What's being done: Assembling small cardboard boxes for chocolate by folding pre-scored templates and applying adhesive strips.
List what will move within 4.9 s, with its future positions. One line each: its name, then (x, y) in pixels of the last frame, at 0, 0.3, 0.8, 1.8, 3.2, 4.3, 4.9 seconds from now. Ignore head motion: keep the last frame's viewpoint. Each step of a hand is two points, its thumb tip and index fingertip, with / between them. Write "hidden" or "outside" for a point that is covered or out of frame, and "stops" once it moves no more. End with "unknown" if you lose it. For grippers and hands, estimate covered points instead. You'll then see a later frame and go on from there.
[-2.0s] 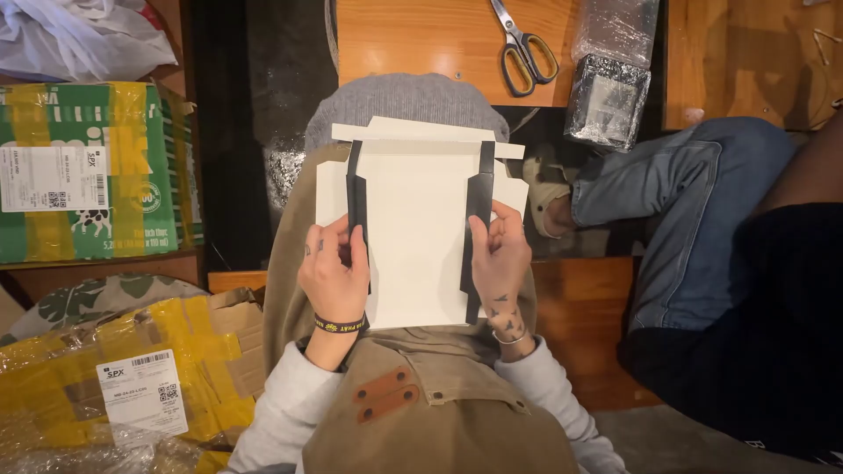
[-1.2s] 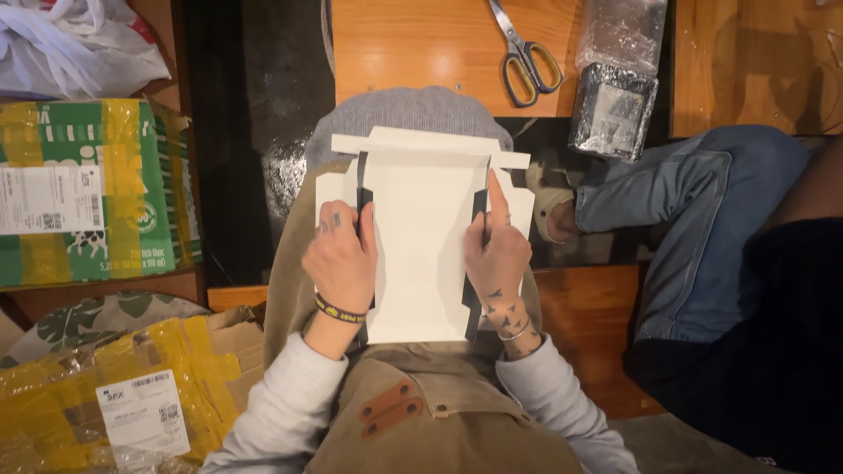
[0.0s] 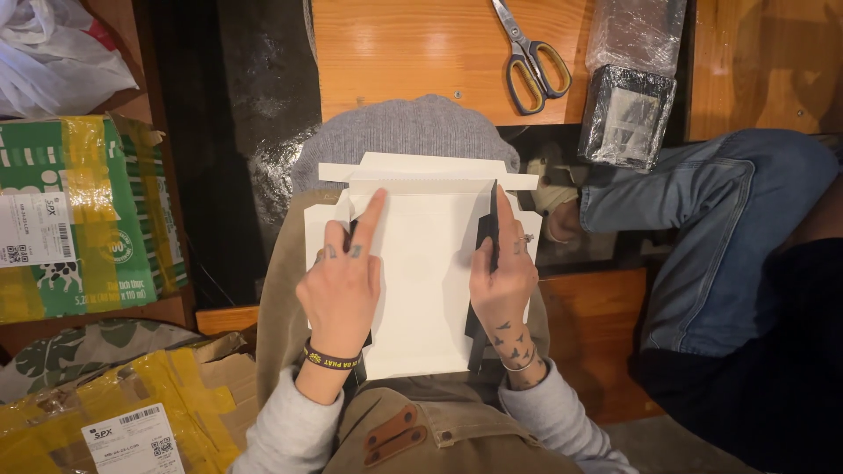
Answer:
left hand: (350, 255)/(381, 192) (342, 250)/(403, 186) (347, 248)/(406, 187) (353, 247)/(404, 188) (350, 252)/(371, 217) (378, 221)/(372, 212) (377, 219)/(356, 220)
right hand: (494, 247)/(502, 193) (494, 248)/(504, 195) (500, 246)/(513, 196) (500, 253)/(523, 183) (497, 250)/(469, 218) (478, 226)/(471, 210) (474, 225)/(495, 209)

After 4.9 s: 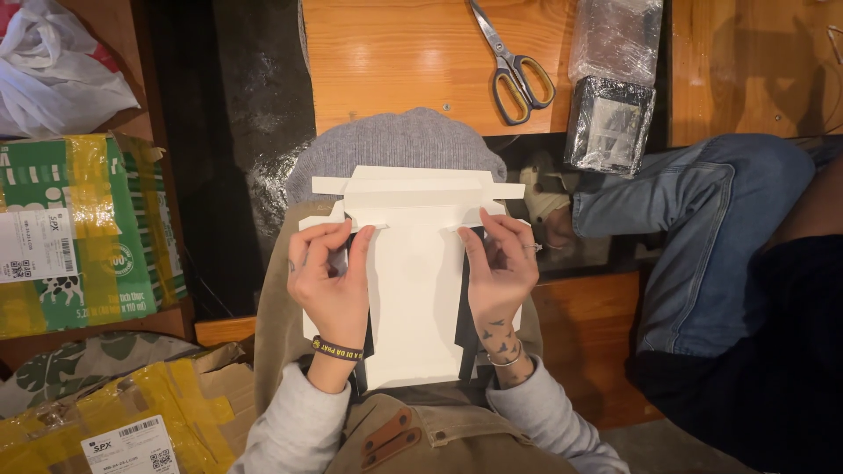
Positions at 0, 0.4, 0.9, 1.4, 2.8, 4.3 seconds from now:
black and white cardboard box tray: (415, 291) (413, 297) (414, 298) (418, 300) (423, 304) (421, 307)
left hand: (369, 226)/(349, 228) (368, 236)/(355, 244) (364, 238)/(352, 246) (367, 244)/(352, 244) (362, 249)/(366, 244) (355, 254)/(367, 257)
right hand: (464, 230)/(483, 214) (462, 234)/(473, 224) (467, 234)/(469, 226) (485, 240)/(470, 236) (487, 243)/(486, 237) (487, 245)/(478, 245)

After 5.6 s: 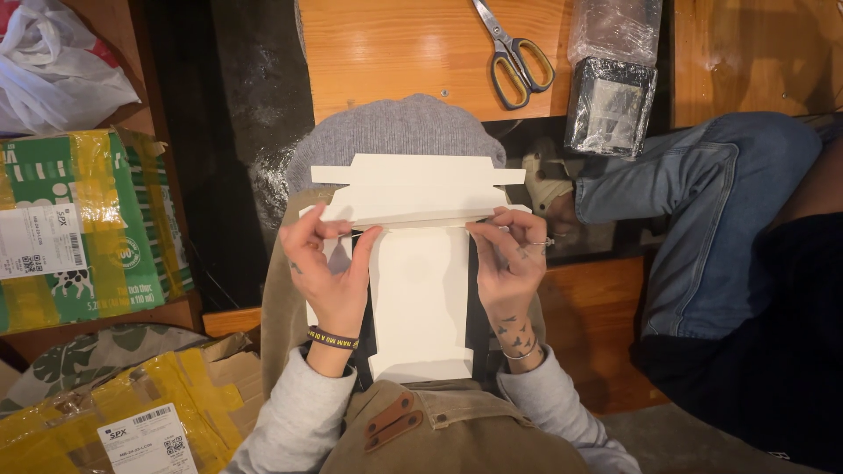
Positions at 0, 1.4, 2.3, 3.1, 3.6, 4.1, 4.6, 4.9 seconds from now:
black and white cardboard box tray: (419, 296) (422, 312) (422, 309) (422, 303) (423, 288) (449, 255) (455, 255) (456, 259)
flat white cardboard templates: (416, 261) (416, 261) (416, 261) (416, 261) (413, 248) (419, 224) stops
left hand: (372, 226)/(316, 204) (371, 237)/(381, 235) (389, 243)/(384, 221) (410, 226)/(399, 225) (368, 221)/(370, 217) (387, 205)/(390, 201) (394, 206)/(391, 199) (389, 225)/(389, 219)
right hand: (478, 226)/(472, 226) (485, 229)/(472, 229) (469, 236)/(471, 214) (430, 228)/(440, 230) (471, 207)/(465, 211) (442, 186)/(429, 178) (413, 229)/(405, 215) (478, 212)/(457, 195)

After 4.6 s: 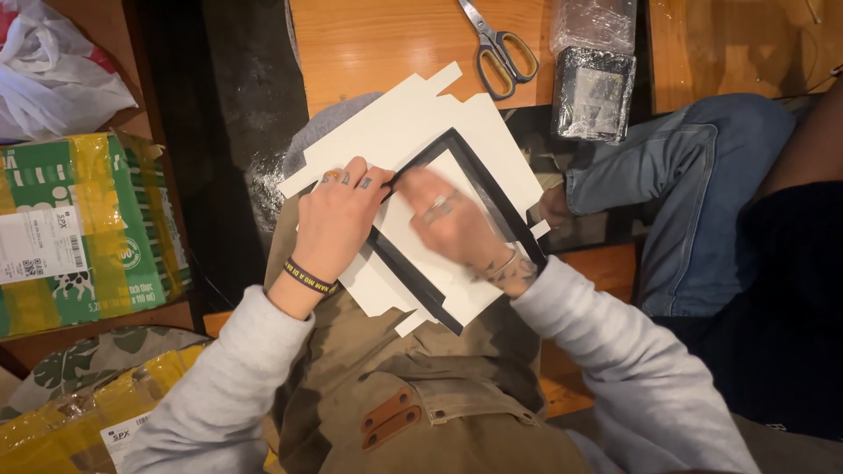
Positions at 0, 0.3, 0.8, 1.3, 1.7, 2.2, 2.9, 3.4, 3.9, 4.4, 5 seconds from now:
black and white cardboard box tray: (449, 230) (450, 233) (447, 250) (443, 248) (440, 248) (442, 245) (442, 244) (443, 243) (444, 241) (446, 241) (445, 249)
left hand: (388, 185)/(385, 178) (384, 203)/(384, 198) (388, 226)/(406, 179) (410, 203)/(407, 179) (392, 197)/(405, 185) (369, 195)/(409, 176) (403, 179)/(407, 177) (405, 181)/(404, 183) (406, 179)/(411, 179) (413, 174)/(412, 168) (396, 188)/(401, 173)
right hand: (407, 204)/(399, 191) (469, 186)/(448, 170) (430, 192)/(434, 176) (432, 182)/(436, 177) (438, 180)/(436, 181) (444, 173)/(425, 170) (423, 168)/(429, 171) (429, 161)/(433, 168) (428, 162)/(432, 168) (426, 167)/(430, 169) (422, 223)/(416, 176)

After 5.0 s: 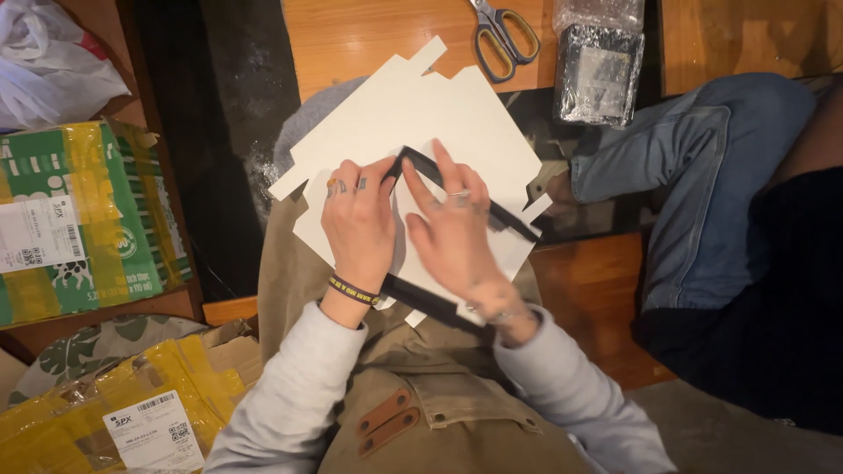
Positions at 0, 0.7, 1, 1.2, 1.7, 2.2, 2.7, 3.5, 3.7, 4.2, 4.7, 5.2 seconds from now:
black and white cardboard box tray: (437, 241) (394, 230) (390, 232) (388, 231) (393, 229) (391, 232) (389, 237) (390, 239) (390, 239) (387, 244) (396, 250) (447, 167)
left hand: (387, 177)/(391, 161) (373, 207)/(347, 163) (387, 185)/(382, 169) (397, 161)/(390, 153) (402, 157)/(392, 153) (402, 151)/(388, 151) (377, 154)/(383, 167) (381, 142)/(371, 157) (384, 146)/(373, 157) (398, 195)/(393, 149) (389, 158)/(397, 155) (389, 144)/(365, 73)
right hand: (414, 214)/(406, 165) (487, 212)/(492, 215) (426, 171)/(439, 161) (420, 155)/(427, 157) (419, 140)/(416, 147) (419, 138)/(417, 143) (425, 143)/(422, 150) (424, 149)/(423, 156) (413, 164)/(410, 149) (456, 182)/(453, 148) (481, 222)/(483, 211) (474, 255)/(525, 211)

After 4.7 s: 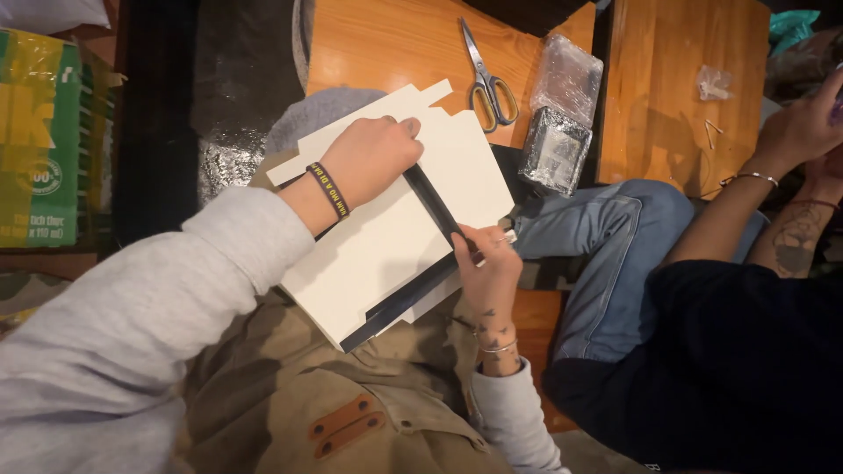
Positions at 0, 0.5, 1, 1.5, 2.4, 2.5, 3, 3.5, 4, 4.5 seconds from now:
black and white cardboard box tray: (371, 248) (449, 176) (442, 199) (388, 237) (382, 231) (382, 231) (383, 234) (385, 234) (383, 240) (382, 266)
left hand: (386, 161)/(394, 161) (413, 139)/(418, 73) (398, 192)/(367, 176) (332, 197)/(322, 179) (317, 195)/(338, 165) (314, 197)/(341, 169) (321, 195)/(346, 173) (353, 174)/(344, 173) (350, 179)/(335, 173) (342, 209)/(331, 211)
right hand: (455, 238)/(458, 228) (446, 264)/(496, 234) (492, 186)/(504, 181) (452, 223)/(462, 213) (450, 220)/(452, 192) (447, 223)/(445, 199) (448, 222)/(438, 204) (439, 197)/(450, 191) (438, 198)/(448, 204) (438, 214)/(440, 229)

